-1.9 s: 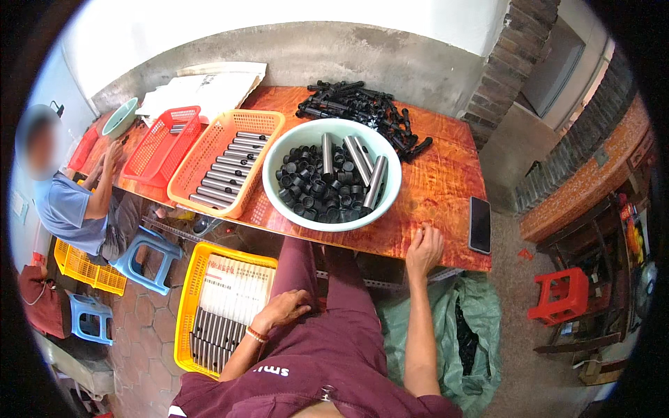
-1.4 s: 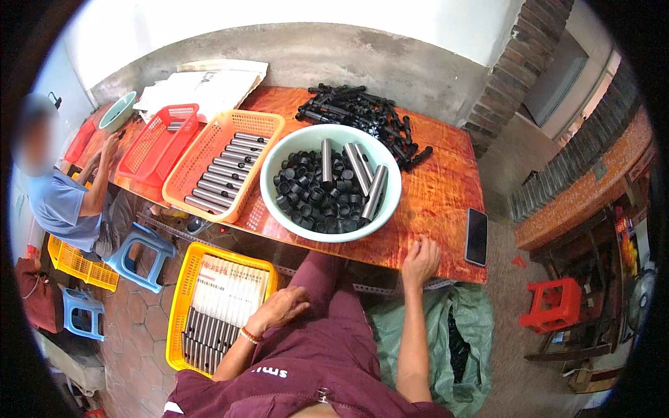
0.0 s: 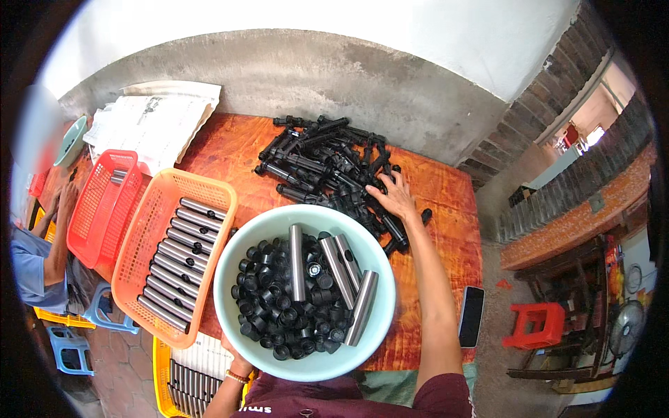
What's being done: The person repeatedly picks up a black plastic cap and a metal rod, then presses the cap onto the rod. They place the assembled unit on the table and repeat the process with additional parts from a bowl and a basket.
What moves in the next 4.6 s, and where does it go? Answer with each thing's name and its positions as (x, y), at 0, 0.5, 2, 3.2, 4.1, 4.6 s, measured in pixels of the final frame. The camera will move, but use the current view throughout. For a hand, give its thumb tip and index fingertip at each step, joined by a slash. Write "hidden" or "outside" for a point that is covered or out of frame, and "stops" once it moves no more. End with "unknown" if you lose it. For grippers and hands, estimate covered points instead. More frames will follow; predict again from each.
bunch of black plastic rods: (387, 216) (398, 242) (407, 291) (412, 310) stops
small bunch of black plastic rods: hidden (384, 187) (384, 187) (377, 200) (406, 251) (409, 251)
right hand: (367, 189)/(380, 177) (384, 217)/(388, 212) (425, 288)/(432, 276) (365, 189)/(388, 164) (394, 268)/(409, 240) (406, 280)/(410, 266)

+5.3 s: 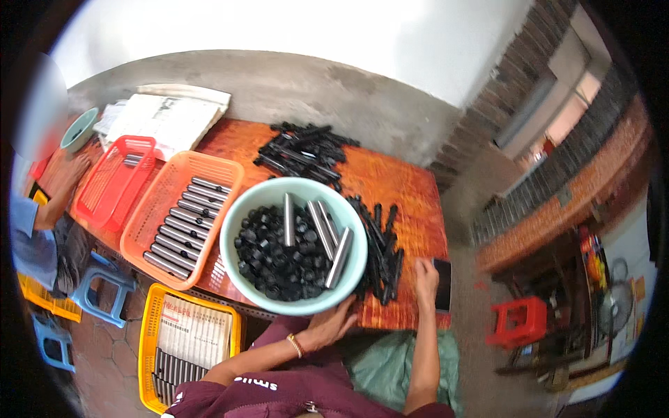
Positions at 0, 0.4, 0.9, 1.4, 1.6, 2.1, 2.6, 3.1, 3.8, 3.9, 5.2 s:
black plastic insert rod: hidden hidden hidden (341, 138) (341, 138) (341, 138) (372, 137) (398, 221) (363, 321) (362, 320) (388, 333)
pile of black plastic rods: (305, 153) (305, 153) (304, 154) (313, 168) (316, 169) stops
left hand: (354, 318)/(352, 300) (273, 321)/(270, 313) (263, 310)/(256, 305) (262, 310)/(254, 303) (261, 310)/(254, 302) (261, 312)/(253, 303) (261, 311)/(251, 301) (260, 298)/(253, 287) (344, 327)/(347, 299) (345, 328)/(348, 305) (351, 326)/(344, 315)
right hand: (418, 262)/(418, 260) (404, 215)/(406, 212) (322, 135)/(329, 118) (328, 147)/(338, 143) (343, 160)/(350, 153) (349, 156)/(357, 145) (377, 148)/(381, 146) (408, 236)/(412, 230) (376, 324)/(372, 311) (375, 324)/(372, 309) (401, 333)/(390, 323)

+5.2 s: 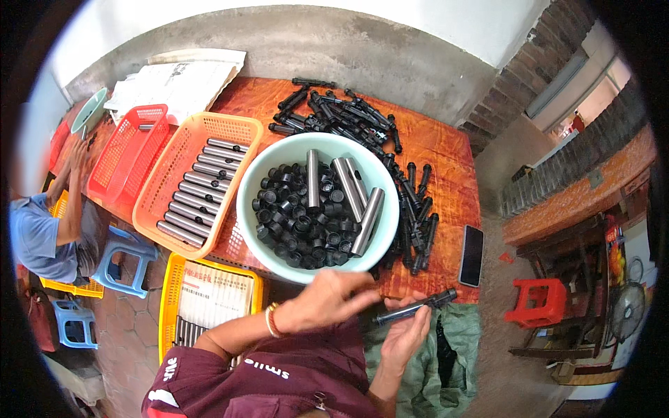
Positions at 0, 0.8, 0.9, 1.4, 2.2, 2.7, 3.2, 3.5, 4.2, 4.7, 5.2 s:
silver metal tube: (368, 222) (351, 223) (345, 229) (353, 256) (328, 233) (329, 234) (347, 244) (350, 249) (348, 255) (334, 262) (288, 239)
black plastic insert rod: (415, 307) (420, 294) (420, 288) (398, 278) (371, 290) (354, 303) (359, 317) (361, 319) (359, 318) (352, 307) (344, 295)
left hand: (375, 298)/(369, 285) (334, 236)/(328, 221) (324, 240)/(319, 221) (330, 252)/(326, 221) (324, 212)/(338, 221) (340, 212)/(338, 231) (366, 234)/(362, 240) (370, 239)/(362, 246) (371, 249)/(362, 258) (353, 249)/(352, 264) (284, 205)/(297, 232)
right hand: (428, 307)/(417, 294) (424, 290)/(412, 280) (418, 283)/(410, 271) (374, 281)/(377, 265) (381, 278)/(355, 280) (356, 300)/(343, 305) (359, 298)/(349, 304) (361, 299)/(348, 304) (364, 300)/(355, 309) (356, 307)/(360, 295) (336, 301)/(347, 290)

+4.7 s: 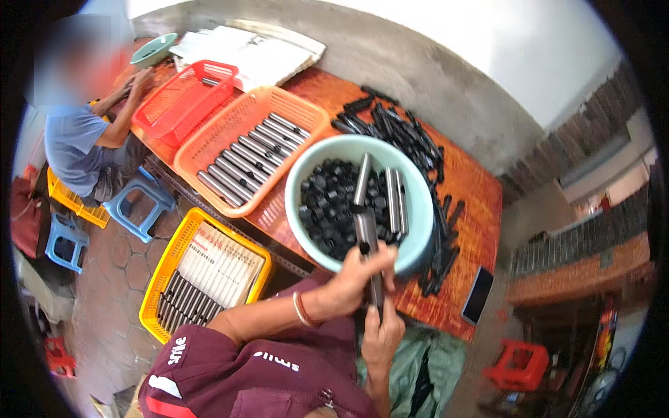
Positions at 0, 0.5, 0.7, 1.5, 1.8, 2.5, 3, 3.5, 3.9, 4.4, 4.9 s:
silver metal tube: (370, 257) (335, 224) (329, 222) (326, 217) (342, 227) (340, 232) (340, 234) (343, 240) (342, 240) (341, 242) (366, 263)
black plastic insert rod: (369, 305) (366, 291) (365, 286) (375, 295) (375, 288) (367, 279) (367, 284) (365, 290) (366, 285) (364, 288) (385, 314)
left hand: (391, 249)/(384, 264) (341, 191)/(345, 220) (344, 198)/(334, 226) (343, 194)/(329, 219) (359, 207)/(343, 230) (354, 210)/(341, 233) (357, 215)/(342, 237) (359, 220)/(343, 242) (357, 216)/(342, 238) (355, 220)/(340, 241) (384, 245)/(366, 263)
right hand: (371, 307)/(376, 298) (355, 296)/(367, 289) (360, 291)/(373, 286) (420, 310)/(427, 250) (444, 323)/(451, 257) (386, 284)/(385, 270) (353, 285)/(368, 277) (350, 291)/(370, 293) (352, 288)/(371, 291) (356, 295)/(381, 281) (431, 303)/(446, 261)

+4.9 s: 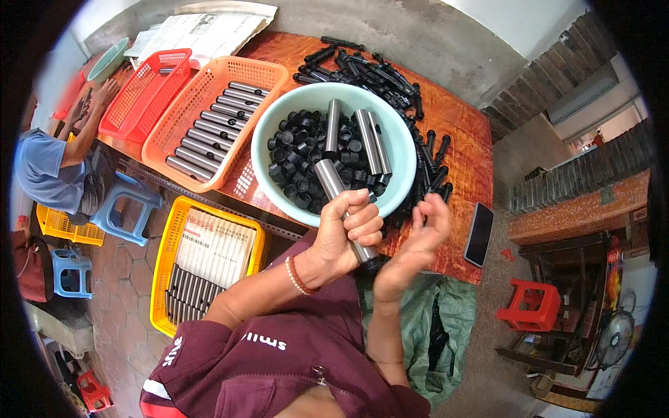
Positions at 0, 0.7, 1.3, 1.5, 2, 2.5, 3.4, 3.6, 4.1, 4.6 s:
silver metal tube: (346, 212) (259, 188) (306, 220) (363, 254) (424, 241) (425, 240) (420, 245) (421, 246) (425, 249) (429, 252)
black plastic insert rod: (374, 265) (290, 231) hidden hidden hidden hidden hidden hidden hidden hidden
black plastic cap: hidden hidden (401, 180) (444, 218) (462, 251) (445, 238) hidden hidden hidden hidden
left hand: (362, 190)/(346, 212) (269, 166)/(258, 189) (337, 241)/(323, 247) (384, 275)/(364, 268) (432, 249)/(425, 241) (431, 249)/(424, 239) (429, 255)/(431, 243) (427, 263)/(432, 246) (426, 269)/(432, 249) (431, 263)/(431, 254)
right hand: (423, 247)/(434, 199) (371, 202)/(376, 194) (401, 186)/(398, 171) (447, 219)/(447, 204) (458, 257)/(463, 239) (442, 251)/(448, 229) (409, 227)/(410, 223) (403, 227)/(405, 227) (404, 222)/(406, 225) (423, 216)/(422, 216)

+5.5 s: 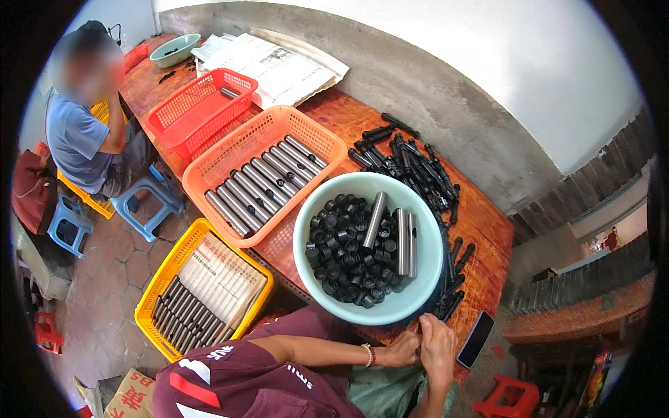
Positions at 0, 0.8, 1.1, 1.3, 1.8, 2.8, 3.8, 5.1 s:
silver metal tube: hidden (428, 352) hidden hidden hidden (292, 146) (304, 152) (304, 152)
left hand: (427, 351)/(431, 342) (427, 368)/(432, 358) (426, 358)/(437, 345) (418, 357)/(428, 347) (419, 363)/(426, 353) (284, 158)/(288, 145) (253, 146)/(264, 143) (366, 260)/(370, 227)
right hand: (428, 318)/(429, 319) (458, 326)/(443, 320) (427, 325)/(423, 319) (413, 328)/(411, 322) (417, 321)/(423, 324) (455, 363)/(460, 352) (443, 360)/(442, 352) (396, 266)/(411, 260)

